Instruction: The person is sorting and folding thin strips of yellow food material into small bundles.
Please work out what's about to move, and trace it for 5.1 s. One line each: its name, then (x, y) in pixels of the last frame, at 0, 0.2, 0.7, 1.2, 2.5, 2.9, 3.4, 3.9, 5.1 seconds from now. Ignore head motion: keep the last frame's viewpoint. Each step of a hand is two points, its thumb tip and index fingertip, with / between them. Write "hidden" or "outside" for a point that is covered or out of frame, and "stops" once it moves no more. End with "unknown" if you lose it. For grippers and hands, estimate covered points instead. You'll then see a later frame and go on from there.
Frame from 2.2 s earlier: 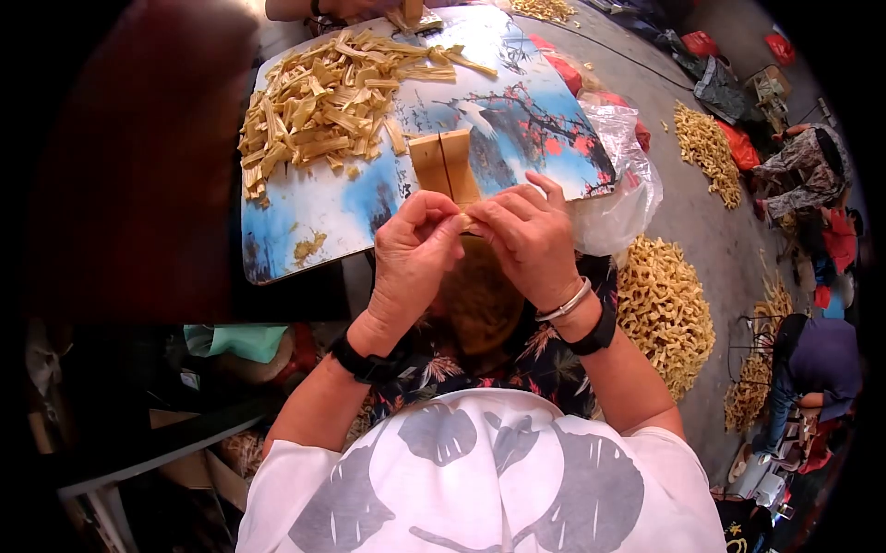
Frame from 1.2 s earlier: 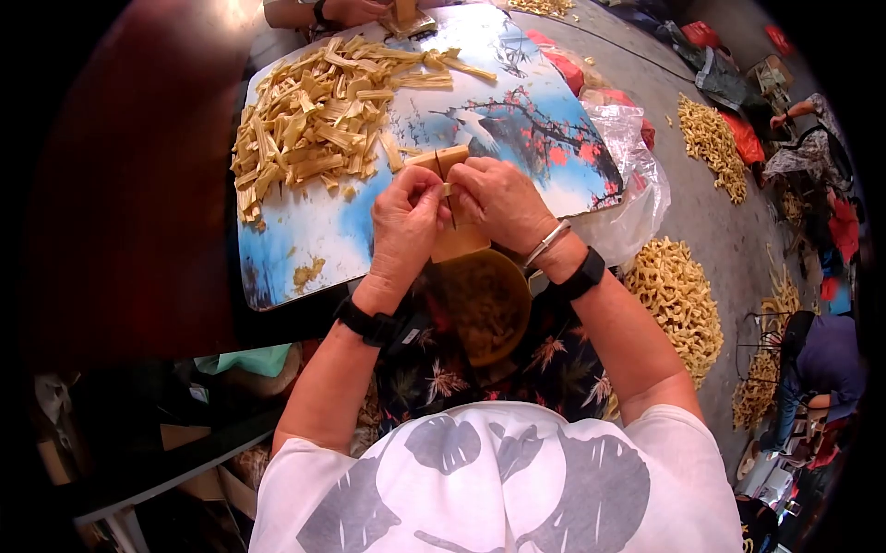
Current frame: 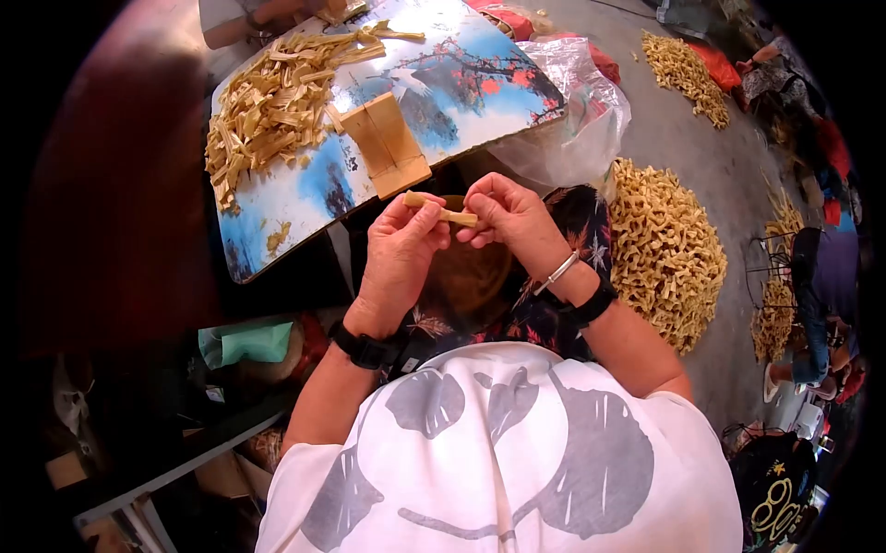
short knotted yellow strip: (443, 212) (442, 197) (415, 189) (398, 133) (382, 140) (377, 135) (406, 190) (433, 243) hidden
left hand: (431, 205)/(441, 199) (414, 197)/(420, 194) (410, 201)/(407, 189) (394, 136)/(390, 137) (373, 142)/(373, 137) (366, 136)/(367, 132) (367, 149)/(370, 144) (407, 227)/(434, 216) (458, 265)/(456, 250)
right hand: (471, 199)/(469, 203) (458, 196)/(455, 194) (421, 191)/(421, 184) (405, 134)/(409, 126) (392, 137)/(389, 132) (390, 131)/(387, 125) (393, 130)/(390, 124) (510, 198)/(498, 200) (597, 94)/(586, 84)

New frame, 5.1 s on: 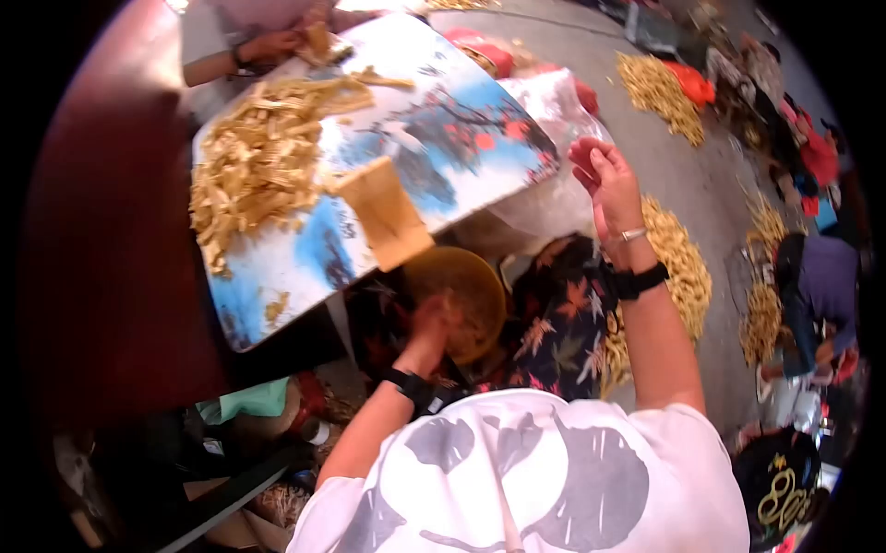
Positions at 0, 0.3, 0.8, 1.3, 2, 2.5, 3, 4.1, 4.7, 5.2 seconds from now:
long yellow tofu skin strip: hidden hidden hidden (572, 322) (700, 279) (726, 255) (604, 187) (657, 310) (605, 222) (528, 272)
left hand: (456, 321)/(452, 304) (450, 310)/(440, 290) (454, 315)/(452, 306) (466, 313)/(462, 308) (501, 291)/(504, 281) (706, 304)/(711, 268) (717, 220)/(719, 256) (647, 319)/(649, 303) (538, 201)/(536, 202) (468, 280)/(472, 283)
right hand: (593, 151)/(582, 141) (591, 154)/(580, 144) (582, 157)/(576, 156) (575, 349)/(578, 337) (746, 241)/(750, 226) (832, 268)/(826, 211) (613, 294)/(607, 289) (663, 319)/(669, 316) (674, 292)/(674, 290) (576, 286)/(586, 282)

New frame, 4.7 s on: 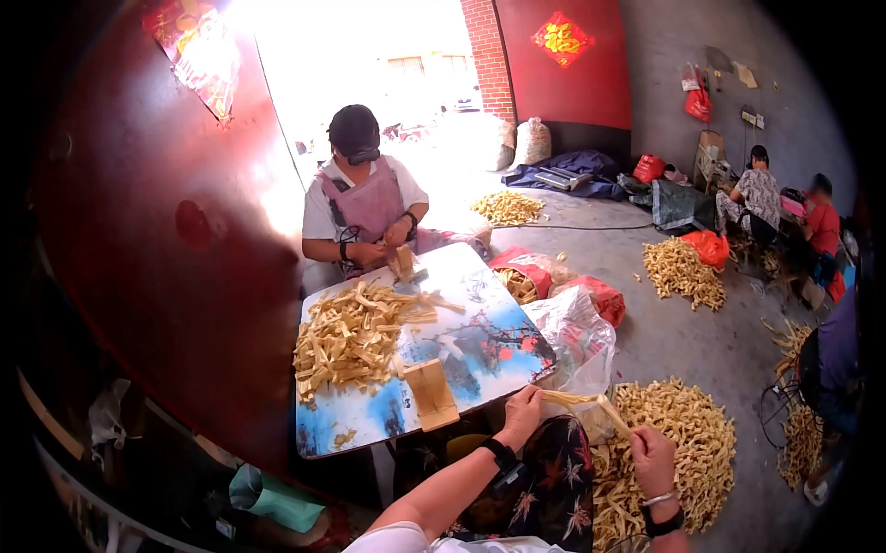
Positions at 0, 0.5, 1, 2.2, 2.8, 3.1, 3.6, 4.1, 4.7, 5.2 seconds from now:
long yellow tofu skin strip: (581, 400) (527, 443) (512, 479) (493, 481) (480, 469) (460, 447) (468, 462) (431, 448) (421, 456) (458, 440)
left hand: (539, 392)/(540, 394) (490, 454)/(493, 457) (508, 460)/(517, 470) (489, 475)/(498, 465) (467, 462)/(467, 461) (471, 460)/(475, 451) (458, 470)/(465, 473) (426, 451)/(432, 452) (410, 381)/(413, 386) (451, 447)/(455, 444)
right hand: (634, 438)/(635, 436) (545, 441)/(553, 438) (509, 482)/(509, 476) (501, 471)/(488, 475) (494, 469)/(497, 471) (477, 464)/(476, 460) (460, 468)/(470, 460) (443, 426)/(444, 427) (444, 382)/(450, 379) (448, 445)/(448, 438)

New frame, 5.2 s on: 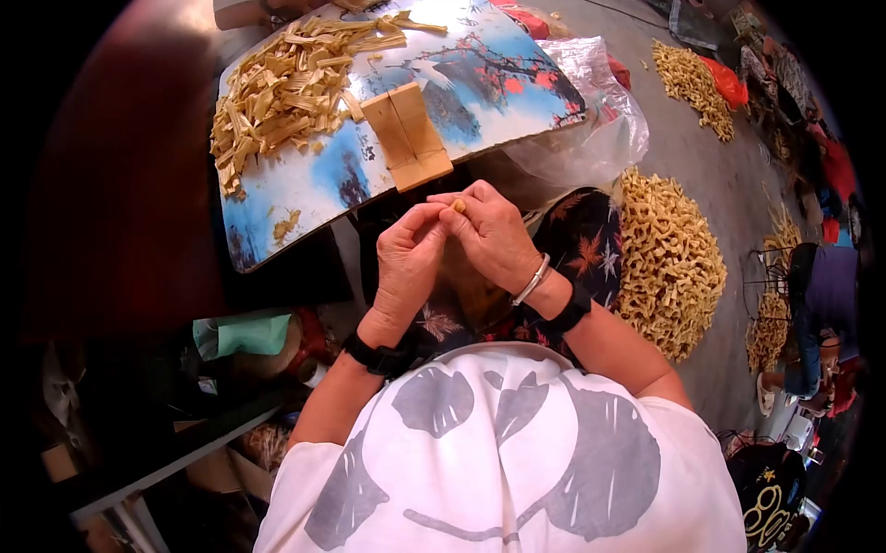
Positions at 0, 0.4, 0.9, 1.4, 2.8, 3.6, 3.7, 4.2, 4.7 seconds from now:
long yellow tofu skin strip: (458, 207) (455, 261) (477, 264) (475, 258) (469, 242) (390, 220) (391, 217) (407, 227) (473, 273)
left hand: (448, 218)/(453, 212) (466, 259)/(476, 261) (462, 262)/(478, 237) (461, 258)/(477, 234) (457, 259)/(461, 253) (373, 126)/(379, 135) (375, 125)/(381, 134) (396, 178)/(409, 170) (463, 261)/(476, 273)
right hand: (444, 216)/(442, 203) (465, 301)/(464, 294) (482, 247)/(479, 261) (488, 247)/(469, 252) (459, 243)/(466, 237) (419, 103)/(426, 100) (419, 108)/(426, 102) (457, 208)/(470, 184) (462, 299)/(456, 289)

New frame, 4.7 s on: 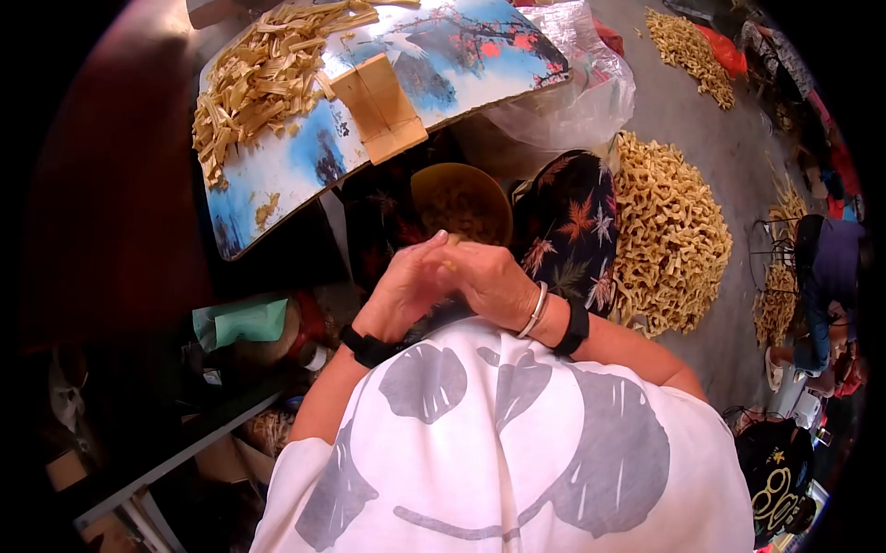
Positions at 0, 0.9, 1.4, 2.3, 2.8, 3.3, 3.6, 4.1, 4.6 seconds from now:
long yellow tofu skin strip: (454, 242) (458, 240) (442, 225) (444, 208) (361, 213) (361, 200) (397, 194) (440, 235) (458, 241)
left hand: (444, 230)/(459, 243) (450, 226)/(464, 210) (420, 213)/(422, 212) (428, 229)/(435, 233) (351, 129)/(355, 128) (326, 112)/(342, 118) (388, 162)/(389, 151) (431, 221)/(448, 234) (443, 234)/(451, 225)
right hand: (443, 269)/(436, 259) (465, 230)/(449, 236) (464, 229)/(465, 237) (430, 221)/(438, 215) (392, 88)/(397, 97) (408, 93)/(414, 86) (419, 197)/(434, 169) (430, 247)/(435, 245) (466, 211)/(465, 211)

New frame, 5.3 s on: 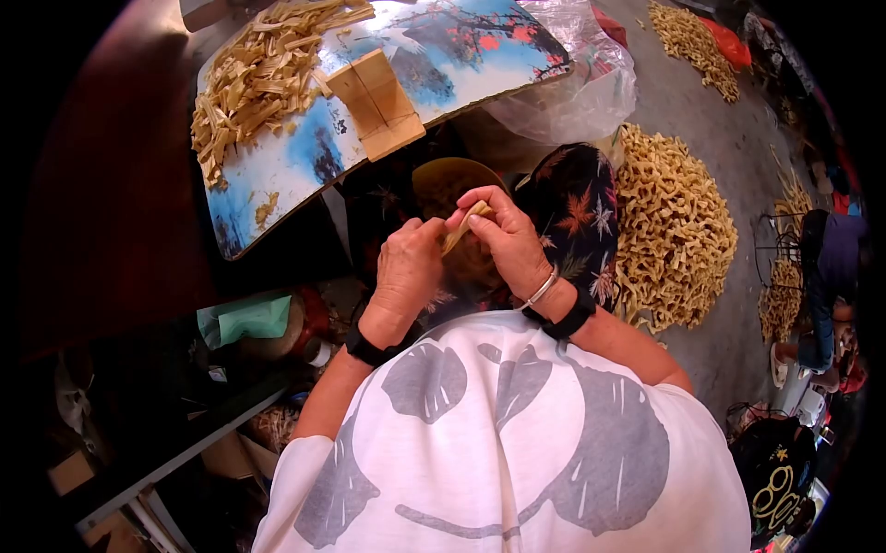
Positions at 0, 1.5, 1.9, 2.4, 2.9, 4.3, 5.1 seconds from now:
long yellow tofu skin strip: (462, 228) (434, 201) (433, 227) (434, 214) (421, 210) (439, 226) (447, 255)
left hand: (432, 236)/(441, 229) (435, 209)/(438, 194) (431, 213)/(437, 203) (422, 223)/(429, 226) (410, 224)/(414, 228) (425, 175)/(433, 174) (449, 237)/(463, 241)
right hand: (468, 217)/(464, 206) (452, 220)/(455, 218) (437, 207)/(444, 196) (436, 196)/(435, 201) (423, 187)/(422, 190) (441, 205)/(445, 207) (440, 250)/(432, 237)

